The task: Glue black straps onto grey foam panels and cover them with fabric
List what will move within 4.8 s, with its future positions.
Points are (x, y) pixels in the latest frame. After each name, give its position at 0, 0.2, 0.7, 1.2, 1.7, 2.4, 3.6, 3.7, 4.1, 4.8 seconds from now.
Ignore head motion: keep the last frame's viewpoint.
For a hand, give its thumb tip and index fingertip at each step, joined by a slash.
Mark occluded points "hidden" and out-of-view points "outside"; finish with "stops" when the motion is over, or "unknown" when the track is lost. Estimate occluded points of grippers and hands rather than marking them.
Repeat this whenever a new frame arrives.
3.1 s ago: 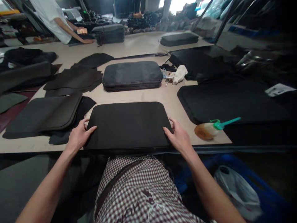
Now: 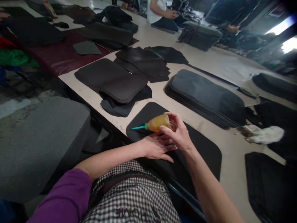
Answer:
glue bottle with green nozzle: (158, 123) (159, 124) (168, 123) (158, 122) (154, 122) (183, 104) (272, 180) (275, 186) (270, 203) outside
right hand: (160, 128)/(165, 114) (161, 125)/(163, 116) (176, 116)/(167, 116) (156, 124)/(161, 114) (150, 124)/(156, 114) (180, 101)/(191, 98) outside/(292, 186) outside/(294, 194) outside/(294, 214) outside

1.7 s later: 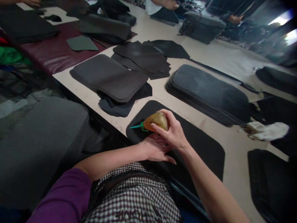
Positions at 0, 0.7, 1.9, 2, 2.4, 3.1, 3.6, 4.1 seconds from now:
glue bottle with green nozzle: (155, 122) (187, 102) (295, 189) outside (295, 216) outside outside (199, 182)
left hand: (177, 164)/(177, 144) (179, 164)/(182, 145) (175, 160)/(182, 146) (175, 160)/(182, 146) (174, 159)/(182, 146) (175, 160)/(182, 146) (179, 157)/(180, 144) (185, 138)/(184, 134)
right hand: (152, 125)/(157, 114) (183, 100)/(194, 96) outside outside outside outside outside (202, 185)/(204, 173)

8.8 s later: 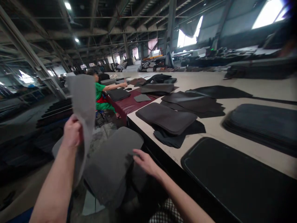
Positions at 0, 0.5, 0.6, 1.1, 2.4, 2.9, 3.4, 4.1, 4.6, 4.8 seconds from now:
grey foam panel: (83, 121) (133, 164) (134, 169) (133, 177) (131, 178) (166, 176) (266, 198) (289, 214) outside (296, 218)
left hand: (95, 123)/(92, 119) (142, 178)/(142, 179) (136, 170)/(136, 170) (112, 161)/(110, 156) (105, 171)/(101, 175) unknown
right hand: (138, 157)/(132, 152) (163, 158)/(162, 156) (162, 161)/(162, 159) (160, 167)/(161, 170) (162, 171)/(163, 173) (188, 182)/(191, 180) unknown

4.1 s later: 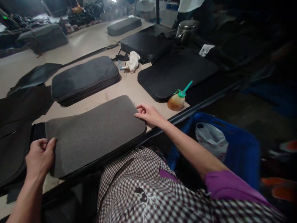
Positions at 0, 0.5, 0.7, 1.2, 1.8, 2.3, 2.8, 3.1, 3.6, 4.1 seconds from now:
right hand: (136, 115)/(136, 110) (136, 116)/(136, 111) (137, 116)/(136, 111) (136, 118)/(136, 110) (135, 123)/(130, 121) (136, 123)/(131, 121) (133, 126)/(129, 121) (133, 126)/(130, 120) (134, 122)/(130, 120) (133, 121)/(130, 120)

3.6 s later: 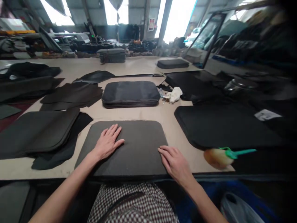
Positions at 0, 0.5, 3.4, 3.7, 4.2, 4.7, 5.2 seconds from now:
left hand: (120, 140)/(119, 128) (110, 138)/(106, 126) unknown
right hand: (163, 156)/(158, 150) (163, 154)/(160, 151) (153, 155)/(161, 139) (176, 161)/(176, 152) (215, 161)/(247, 163) (190, 166)/(191, 161) (180, 158)/(179, 152)

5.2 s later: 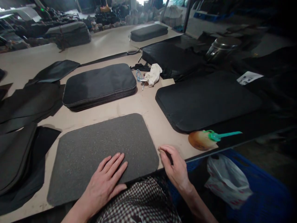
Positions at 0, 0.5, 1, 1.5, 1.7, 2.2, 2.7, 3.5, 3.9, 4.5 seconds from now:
glue bottle with green nozzle: (202, 139) (202, 139) (202, 139) (202, 139) (202, 139) (197, 145) (81, 154) (67, 163) (63, 172) (71, 130)
left hand: (125, 185)/(127, 164) (115, 176)/(121, 157) (113, 169)/(113, 150) (115, 171)/(116, 151) (110, 172)/(111, 153) (108, 172)/(108, 154) (104, 172)/(102, 153) (104, 170)/(100, 151) unknown
right hand: (162, 153)/(160, 148) (148, 158)/(143, 149) (203, 170)/(206, 165) (220, 161)/(229, 158) (201, 151)/(224, 141) (188, 161)/(199, 139) (58, 170)/(66, 153) (44, 187)/(50, 162) (40, 195)/(40, 175) (52, 144)/(61, 127)

